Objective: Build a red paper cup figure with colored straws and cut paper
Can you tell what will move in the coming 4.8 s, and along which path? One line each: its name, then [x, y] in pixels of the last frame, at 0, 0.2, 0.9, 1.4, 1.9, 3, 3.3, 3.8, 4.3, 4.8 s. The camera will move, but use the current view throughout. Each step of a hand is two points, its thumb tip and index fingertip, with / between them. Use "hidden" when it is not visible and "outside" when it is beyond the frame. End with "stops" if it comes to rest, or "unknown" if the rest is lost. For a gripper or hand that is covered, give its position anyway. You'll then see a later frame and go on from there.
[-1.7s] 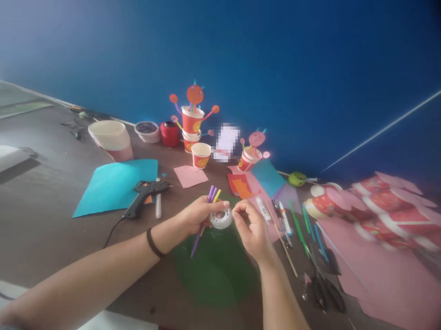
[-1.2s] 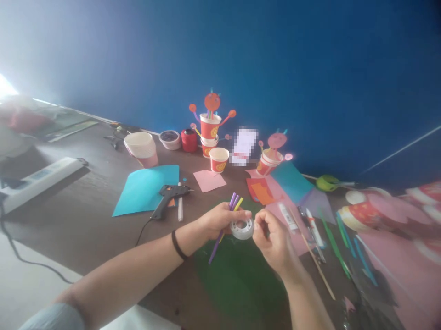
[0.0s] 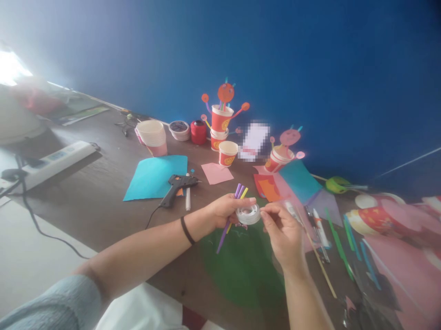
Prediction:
roll of clear tape: [248, 214] [248, 216] [247, 210] [246, 207] [251, 211] hidden hidden hidden hidden [262, 239]
bunch of purple and yellow straws: [232, 216] [231, 217] [231, 214] [230, 213] [230, 213] [231, 231] stops
left hand: [257, 200]/[249, 209] [258, 200]/[249, 210] [258, 197]/[246, 206] [255, 194]/[242, 202] [254, 194]/[251, 202] [262, 230]/[253, 244] [262, 233]/[253, 246] [261, 235]/[253, 246] [260, 236]/[251, 248] [256, 243]/[247, 250]
right hand: [262, 213]/[262, 214] [263, 213]/[262, 217] [261, 215]/[263, 214] [263, 215]/[266, 218] [268, 214]/[272, 205] [260, 215]/[254, 217] [260, 215]/[255, 218] [262, 215]/[256, 218] [261, 216]/[255, 220] [259, 219]/[254, 223]

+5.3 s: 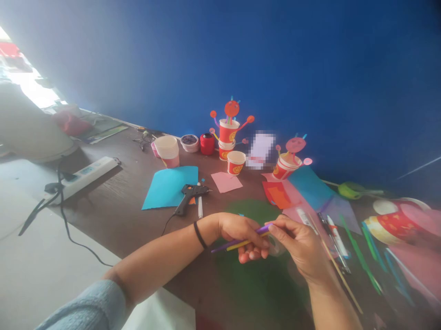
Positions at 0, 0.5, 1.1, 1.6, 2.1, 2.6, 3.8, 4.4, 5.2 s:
roll of clear tape: [276, 247] [278, 242] [273, 235] [264, 234] [261, 238] [260, 239] [264, 249] [275, 238] [264, 216]
bunch of purple and yellow straws: [242, 241] [247, 231] [252, 222] [247, 224] [245, 227] [244, 230] [241, 231] [249, 208] [238, 201]
left hand: [272, 251]/[264, 257] [275, 227]/[273, 235] [269, 221]/[266, 227] [262, 225]/[263, 225] [259, 232]/[259, 234] [260, 235]/[257, 234] [261, 239]/[258, 240] [266, 225]/[275, 217] [249, 206]/[261, 198]
right hand: [270, 226]/[266, 229] [275, 220]/[271, 222] [279, 225]/[278, 204] [276, 232]/[271, 205] [272, 232]/[264, 207] [271, 230]/[270, 204] [265, 229]/[266, 216] [279, 217]/[283, 211] [269, 215]/[270, 223]

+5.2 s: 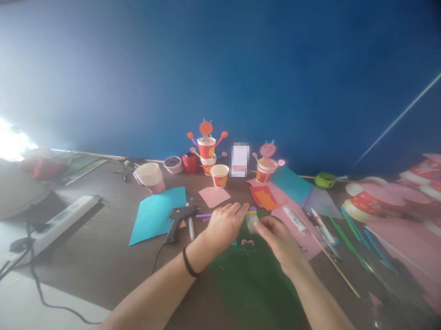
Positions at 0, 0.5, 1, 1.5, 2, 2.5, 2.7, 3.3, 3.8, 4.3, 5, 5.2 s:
roll of clear tape: [253, 224] [257, 228] [258, 230] [255, 223] [256, 225] [255, 231] [255, 230] [254, 224] [254, 227] [257, 233] [257, 238] [260, 241]
bunch of purple and yellow straws: [227, 214] [227, 215] [228, 218] [227, 217] [227, 218] [226, 218] [226, 217] [228, 220] [228, 218] [228, 218] [232, 221] [234, 222]
left hand: [238, 217]/[247, 207] [242, 220]/[253, 210] [247, 221]/[252, 215] [246, 222]/[249, 217] [247, 220]/[249, 217] [246, 218]/[247, 215] [247, 217]/[249, 215] [245, 214]/[248, 215] [246, 214]/[247, 215] [247, 217]/[248, 218] [252, 223]/[252, 222] [253, 224]/[252, 225]
right hand: [256, 222]/[259, 229] [256, 222]/[263, 236] [257, 221]/[265, 236] [253, 225]/[259, 235] [254, 224]/[264, 239] [254, 225]/[263, 239] [253, 225]/[263, 239] [251, 227]/[260, 236] [252, 227]/[260, 238] [255, 225]/[259, 234] [258, 224]/[258, 221] [260, 224]/[260, 226]

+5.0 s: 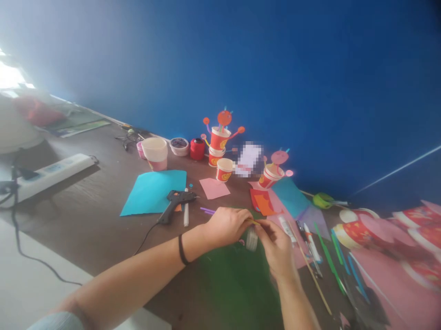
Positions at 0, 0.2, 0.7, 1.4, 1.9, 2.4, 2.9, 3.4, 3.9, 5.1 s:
roll of clear tape: [252, 239] [254, 242] [255, 245] [252, 247] [249, 244] [249, 244] [249, 243] [251, 230] [253, 225] [259, 227]
bunch of purple and yellow straws: [229, 216] [231, 218] [231, 222] [229, 224] [228, 223] [228, 223] [229, 221] [228, 215] [229, 214] [237, 234]
left hand: [251, 223]/[249, 222] [251, 225]/[249, 225] [248, 228]/[250, 229] [248, 228]/[245, 233] [248, 228]/[246, 229] [248, 228]/[248, 230] [249, 227]/[245, 228] [248, 215]/[244, 221] [252, 213]/[243, 223] [258, 230]/[249, 242]
right hand: [256, 226]/[255, 223] [258, 226]/[256, 228] [257, 226]/[255, 231] [254, 229]/[252, 231] [253, 230]/[253, 229] [255, 230]/[254, 229] [255, 230]/[254, 227] [252, 233]/[259, 215] [254, 230]/[259, 230] [258, 235]/[257, 217]

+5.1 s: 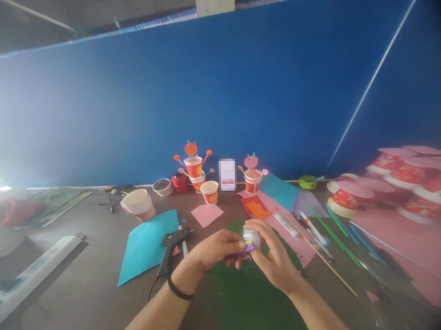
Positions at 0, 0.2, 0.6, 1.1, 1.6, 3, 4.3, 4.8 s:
roll of clear tape: [252, 239] [251, 244] [261, 248] [265, 241] [264, 239] [270, 238] [277, 248] [264, 243]
bunch of purple and yellow straws: [233, 256] [231, 259] [233, 263] [245, 240] [243, 233] [240, 269] [255, 251] [240, 236]
black-handled scissors: hidden hidden hidden hidden hidden hidden [394, 291] [382, 283]
left hand: [248, 243]/[248, 259] [247, 245]/[249, 260] [249, 242]/[252, 258] [253, 244]/[254, 239] [251, 230]/[252, 229] [250, 233]/[252, 238] [279, 237]/[271, 243] [262, 231]/[260, 231]
right hand: [254, 248]/[246, 230] [253, 249]/[243, 240] [255, 248]/[249, 247] [256, 239]/[254, 238] [254, 238]/[254, 226] [262, 238]/[255, 229] [391, 289]/[396, 293] unknown

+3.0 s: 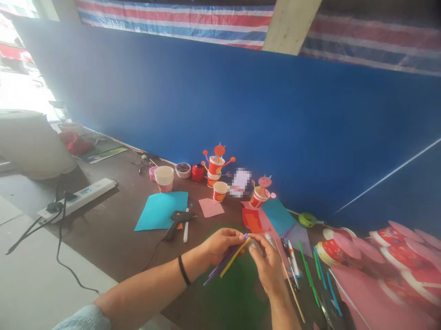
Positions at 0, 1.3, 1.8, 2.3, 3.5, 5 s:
roll of clear tape: [258, 247] [259, 256] [251, 248] [246, 248] [242, 250] [243, 246]
bunch of purple and yellow straws: [228, 258] [242, 251] [235, 235] [231, 233] [232, 234] [240, 234]
black-handled scissors: hidden [337, 328] [330, 318] [323, 307] [267, 261] [264, 257]
left hand: [246, 237]/[244, 241] [264, 250]/[256, 251] [254, 239]/[251, 239] [248, 240]/[248, 241] [245, 244]/[248, 243] [252, 246]/[251, 241]
right hand: [252, 244]/[249, 236] [333, 325]/[336, 329] unknown

